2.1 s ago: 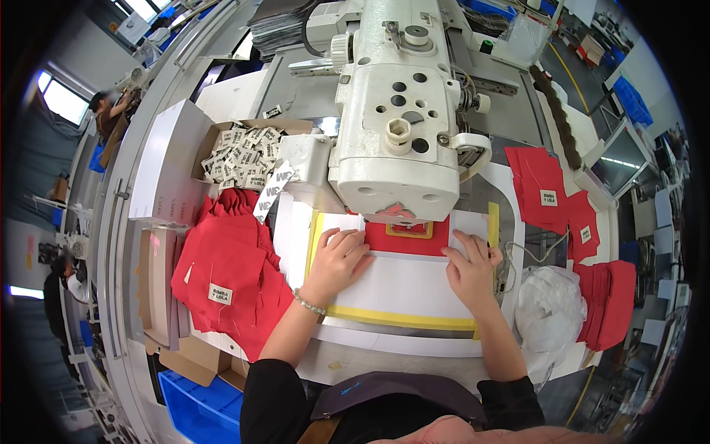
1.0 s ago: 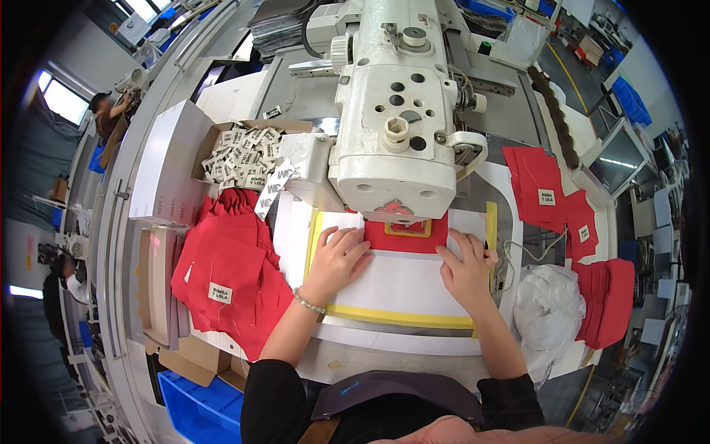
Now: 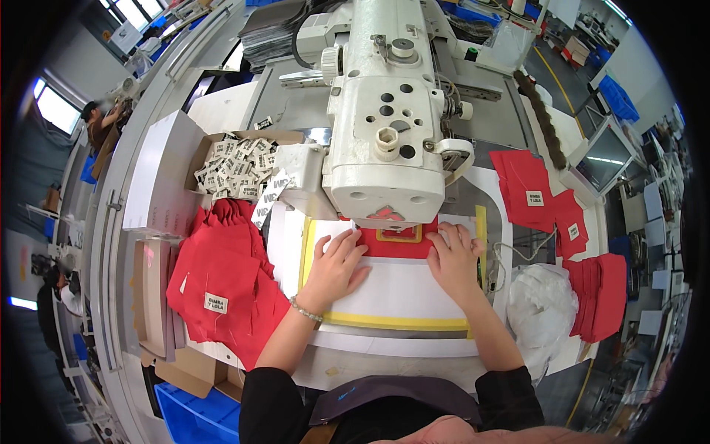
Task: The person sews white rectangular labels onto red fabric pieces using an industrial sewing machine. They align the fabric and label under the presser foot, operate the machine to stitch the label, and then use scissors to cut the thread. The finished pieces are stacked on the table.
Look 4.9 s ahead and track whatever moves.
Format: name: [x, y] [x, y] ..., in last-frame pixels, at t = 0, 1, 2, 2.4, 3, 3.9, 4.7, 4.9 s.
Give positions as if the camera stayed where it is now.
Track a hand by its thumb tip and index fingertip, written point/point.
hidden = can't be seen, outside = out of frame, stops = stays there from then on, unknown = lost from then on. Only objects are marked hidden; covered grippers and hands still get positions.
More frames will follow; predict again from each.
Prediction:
right hand: [433, 250]/[431, 238] [442, 266]/[436, 256] [446, 264]/[439, 256] [445, 266]/[438, 257] [447, 265]/[438, 257] [439, 258]/[436, 247] stops

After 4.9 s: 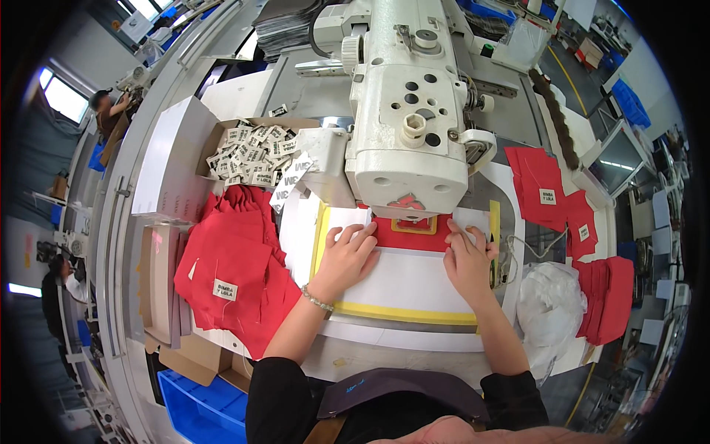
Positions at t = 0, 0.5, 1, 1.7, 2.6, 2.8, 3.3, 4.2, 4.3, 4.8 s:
white Bimba y Lola label: hidden hidden hidden hidden hidden [297, 161] [401, 265] [413, 219] stops
left hand: [374, 253]/[371, 245] [320, 421]/[320, 430] outside [297, 149]/[299, 143] [309, 155]/[306, 147] [303, 166]/[303, 161] [395, 247]/[403, 245] [401, 257]/[405, 231] [405, 259]/[408, 230] [393, 258]/[390, 241]
right hand: [451, 252]/[450, 243] [449, 251]/[449, 243] [450, 250]/[450, 243] [457, 249]/[455, 231] [454, 248]/[454, 237] [457, 247]/[455, 237] [412, 263]/[415, 249] [422, 214]/[421, 205] stops

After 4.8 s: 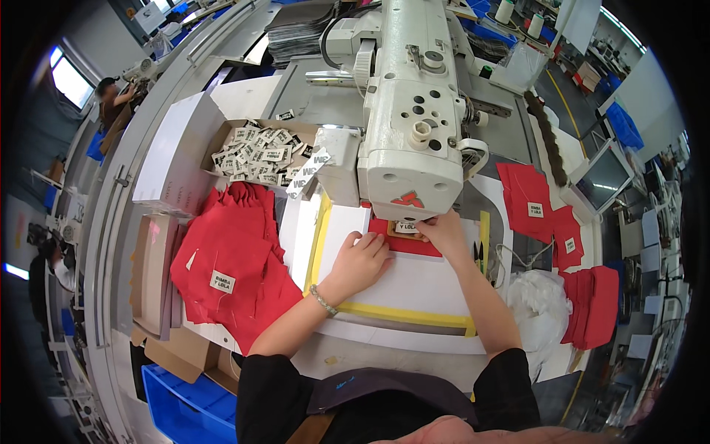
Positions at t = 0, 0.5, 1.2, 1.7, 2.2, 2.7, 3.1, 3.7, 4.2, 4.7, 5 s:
white Bimba y Lola label: [407, 228] [407, 228] [409, 226] [395, 246] [282, 152] hidden hidden hidden hidden hidden hidden
white Bimba y Lola label: hidden hidden hidden hidden hidden hidden [280, 170] [324, 206] [397, 255] [408, 250] [410, 231]
left hand: [387, 262]/[385, 245] [396, 260]/[395, 246] [390, 260]/[389, 245] [374, 252]/[383, 242] [299, 182]/[306, 167] [296, 173]/[292, 170] [278, 176]/[282, 168] [316, 204]/[319, 202] [392, 244]/[397, 239] [397, 244]/[401, 238] [385, 234]/[392, 225]
right hand: [415, 223]/[416, 215] [415, 220]/[416, 214] [416, 221]/[418, 216] [404, 253]/[403, 244] [403, 263]/[404, 258] [404, 266]/[404, 261] [402, 267]/[401, 261] [401, 270]/[397, 262] [390, 269]/[389, 256] [414, 252]/[414, 243] [416, 226]/[417, 223]

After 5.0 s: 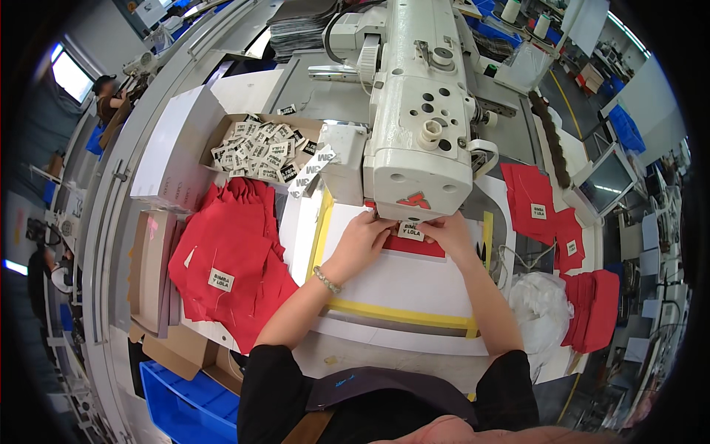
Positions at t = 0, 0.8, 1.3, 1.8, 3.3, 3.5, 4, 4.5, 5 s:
shallow cardboard box of labels: [262, 149] [262, 149] [262, 149] [262, 149] [262, 149] [262, 149] [259, 154] [305, 245] [393, 323]
white Bimba y Lola label: [412, 230] [411, 226] [411, 226] [411, 226] [300, 168] hidden hidden hidden hidden
left hand: [387, 233]/[394, 224] [398, 254]/[403, 228] [395, 255]/[398, 229] [401, 258]/[399, 230] [298, 182]/[303, 167] [282, 156]/[287, 149] [299, 195]/[300, 189] [358, 322]/[359, 316] [397, 359]/[405, 334]
right hand: [418, 225]/[419, 222] [416, 219]/[419, 216] [418, 223]/[421, 216] [418, 220]/[420, 214] [399, 261]/[400, 256] [400, 260]/[401, 257] [398, 260]/[399, 257] [395, 271]/[407, 239] [477, 314]/[480, 282]

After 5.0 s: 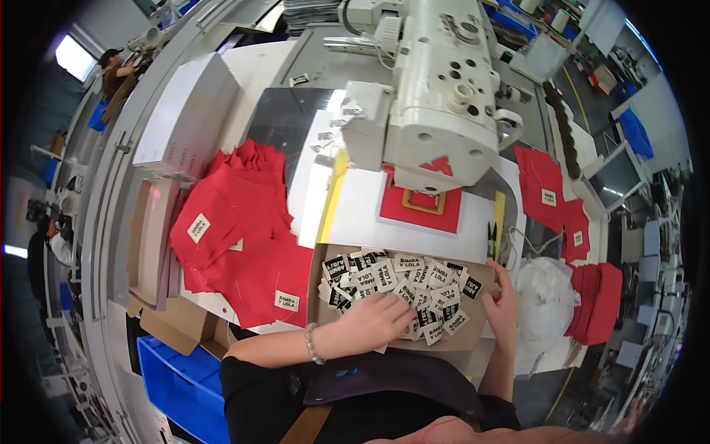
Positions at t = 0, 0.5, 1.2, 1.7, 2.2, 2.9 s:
shallow cardboard box of labels: [402, 297] [411, 305] [415, 310] stops
white Bimba y Lola label: hidden hidden hidden hidden [441, 295] [424, 294]
red fabric piece with sewn label: [278, 277] [278, 277] [290, 283] [322, 246] [333, 231] [333, 231]
left hand: [402, 336]/[412, 310] [398, 341]/[437, 322] [288, 262]/[289, 253] [320, 232]/[332, 217] [417, 298]/[434, 284] [412, 286]/[415, 275]
right hand: [483, 295]/[488, 263] [442, 311]/[445, 280] [446, 309]/[453, 285] [445, 331]/[443, 327] [457, 325]/[450, 319] [436, 301]/[438, 294]

